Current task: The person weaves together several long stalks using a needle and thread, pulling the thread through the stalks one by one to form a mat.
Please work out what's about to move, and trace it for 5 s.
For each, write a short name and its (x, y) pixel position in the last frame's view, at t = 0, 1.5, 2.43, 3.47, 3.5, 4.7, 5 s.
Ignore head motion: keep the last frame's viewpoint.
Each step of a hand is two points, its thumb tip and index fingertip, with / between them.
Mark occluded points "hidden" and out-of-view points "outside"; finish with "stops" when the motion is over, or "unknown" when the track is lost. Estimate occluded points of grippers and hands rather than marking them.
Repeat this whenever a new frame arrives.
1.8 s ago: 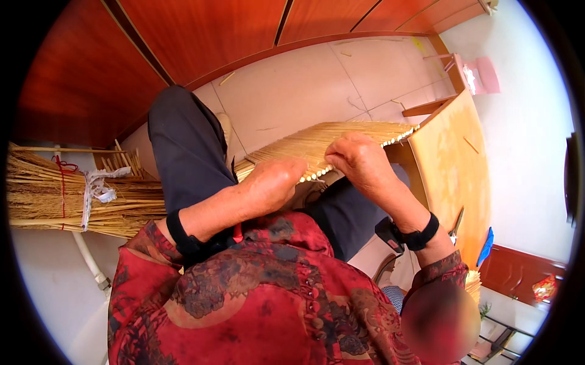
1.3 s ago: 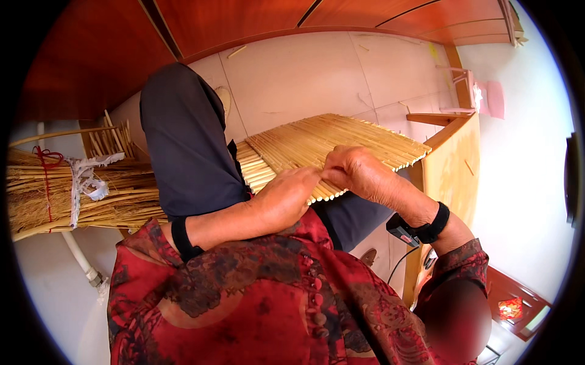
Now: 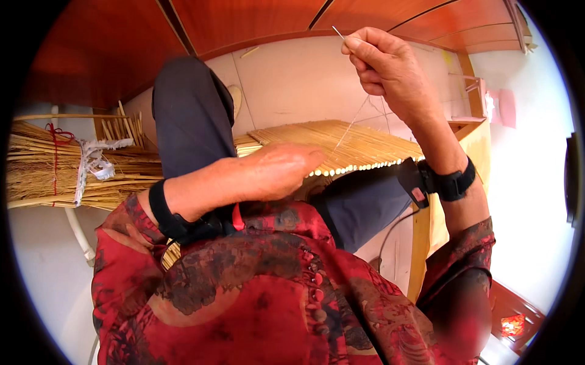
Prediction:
woven straw stalk mat: (338, 146) (380, 183) (318, 134) (305, 116) stops
metal needle with white thread: (340, 35) (361, 137) (362, 115) (302, 144) (299, 145) (295, 150) (294, 150)
left hand: (297, 175)/(317, 160) (324, 132)/(344, 131) (284, 180)/(301, 163) (255, 144)/(266, 133) stops
right hand: (352, 36)/(348, 50) (381, 122)/(375, 123) (368, 93)/(349, 102) (311, 151)/(307, 143) (311, 151)/(307, 144) (308, 157)/(300, 149) (306, 155)/(298, 149)

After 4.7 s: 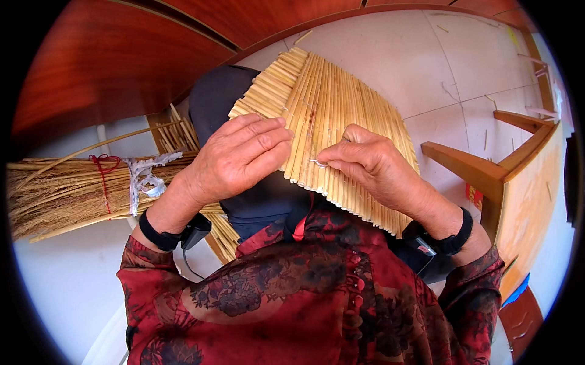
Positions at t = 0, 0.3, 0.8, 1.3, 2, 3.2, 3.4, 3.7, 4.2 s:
woven straw stalk mat: (327, 130) (326, 130) (324, 130) (314, 128) (346, 163) (331, 135) (325, 135) (318, 133) (311, 134)
metal needle with white thread: (317, 162) (317, 161) (317, 160) hidden hidden hidden hidden (374, 61) hidden
left hand: (273, 158)/(282, 146) (273, 158)/(282, 146) (274, 157)/(283, 145) (276, 151)/(282, 142) (363, 75)/(378, 64) (316, 68)/(345, 41) (312, 67)/(341, 40) (305, 65)/(332, 39) (300, 64)/(322, 40)
right hand: (332, 169)/(323, 161) (329, 167)/(321, 160) (334, 166)/(325, 159) (342, 161)/(338, 157) (416, 109)/(400, 98) (399, 87)/(376, 76) (395, 84)/(369, 73) (389, 82)/(358, 73) (376, 82)/(344, 74)

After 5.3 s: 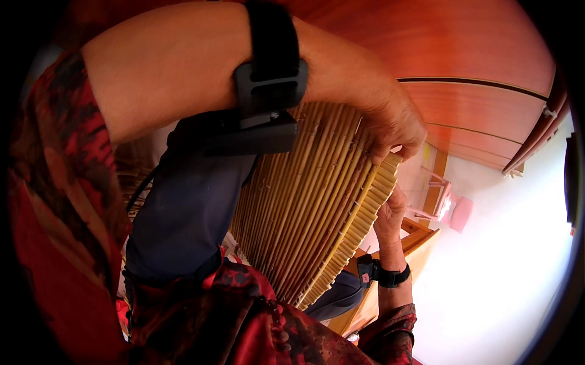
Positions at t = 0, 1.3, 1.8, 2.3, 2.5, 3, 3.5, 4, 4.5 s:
woven straw stalk mat: (306, 201) (295, 216) (285, 231) (299, 183) (345, 192) (367, 199) (349, 212) (333, 189) (319, 169)
metal needle with white thread: hidden hidden hidden hidden hidden (445, 182) (451, 188) (457, 194) (461, 199)
left hand: (372, 166)/(390, 162) (323, 168)/(350, 152) (315, 172)/(336, 153) (378, 152)/(393, 128) (435, 150)/(456, 117) (447, 126)/(436, 83) (412, 128)/(394, 100) (381, 110)/(373, 74) (382, 117)/(377, 91)
right hand: (372, 189)/(369, 172) (345, 182)/(342, 162) (360, 196)/(363, 174) (371, 191)/(378, 190) (420, 182)/(431, 188) (436, 185)/(447, 189) (406, 184)/(418, 188) (400, 147)/(410, 154) (475, 200)/(466, 195)

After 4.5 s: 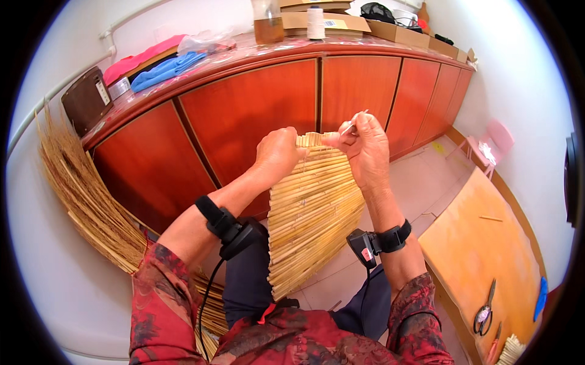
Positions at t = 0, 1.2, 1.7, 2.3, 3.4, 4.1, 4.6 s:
woven straw stalk mat: (311, 208) (339, 216) (336, 214) (330, 229) (338, 233) (336, 226) (335, 224)
metal needle with white thread: (355, 124) (318, 235) (309, 237) (320, 238) (327, 219) (313, 232) (318, 235)
left hand: (307, 154)/(292, 147) (310, 232)/(308, 220) (305, 237)/(300, 229) (302, 236)/(302, 226) (311, 257)/(307, 244) (306, 245)/(304, 234) (307, 246)/(304, 233)
right hand: (361, 113)/(353, 120) (323, 237)/(320, 243) (312, 244)/(311, 249) (339, 228)/(332, 228) (351, 196)/(343, 197) (322, 239)/(317, 235) (327, 243)/(316, 234)

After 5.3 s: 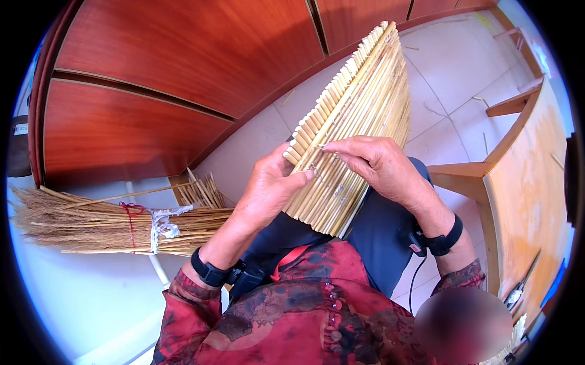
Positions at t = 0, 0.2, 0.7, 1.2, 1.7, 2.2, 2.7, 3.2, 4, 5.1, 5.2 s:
woven straw stalk mat: (355, 126) (352, 126) (350, 124) (351, 126) (371, 135) (385, 150) (390, 159) (389, 157) (388, 154) (366, 200) (366, 198)
metal needle with white thread: (329, 151) (329, 151) (332, 150) (336, 150) (355, 171) (361, 197) (364, 208) (369, 214) (359, 213) hidden hidden
left hand: (316, 173)/(315, 145) (314, 172)/(312, 143) (314, 172)/(313, 144) (315, 174)/(315, 146) (326, 191)/(325, 162) (334, 213)/(341, 181) (340, 226)/(341, 193) (336, 227)/(341, 195) (336, 226)/(341, 195) (330, 271)/(344, 260) (334, 271)/(347, 261)
right hand: (341, 158)/(327, 148) (345, 157)/(327, 146) (350, 155)/(325, 146) (354, 156)/(328, 146) (370, 175)/(354, 167) (374, 204)/(360, 191) (381, 220)/(374, 210) (381, 218)/(373, 211) (364, 212)/(361, 205) (378, 254)/(375, 256) (379, 255)/(375, 256)

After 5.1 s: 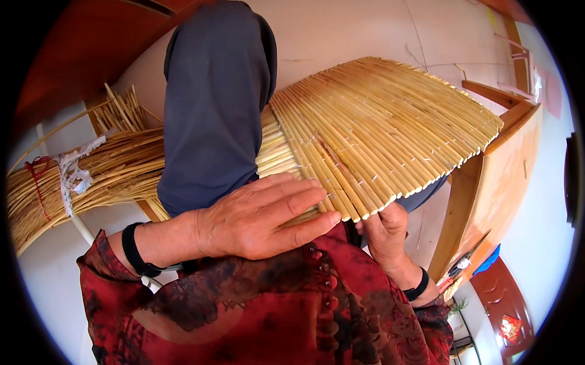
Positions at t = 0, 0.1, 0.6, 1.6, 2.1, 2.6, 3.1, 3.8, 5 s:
woven straw stalk mat: (366, 137) (364, 135) (363, 131) (422, 102) (365, 45) (347, 40) (339, 39) (339, 37) (352, 38)
metal needle with white thread: hidden hidden hidden (347, 154) (341, 116) (297, 85) (303, 72) (292, 68) (306, 99)
left hand: (305, 225)/(331, 215) (310, 226)/(335, 217) (311, 229)/(337, 217) (312, 157)/(328, 145) (276, 98)/(271, 65) (266, 91)/(257, 63) (260, 81)/(255, 58) (268, 81)/(261, 51) (277, 104)/(268, 59)
right hand: (357, 203)/(352, 204) (361, 205)/(354, 205) (361, 206)/(359, 202) (365, 172)/(367, 170) (369, 135)/(365, 133) (320, 104)/(312, 101) (337, 96)/(323, 89) (326, 95)/(308, 84) (343, 127)/(335, 117)

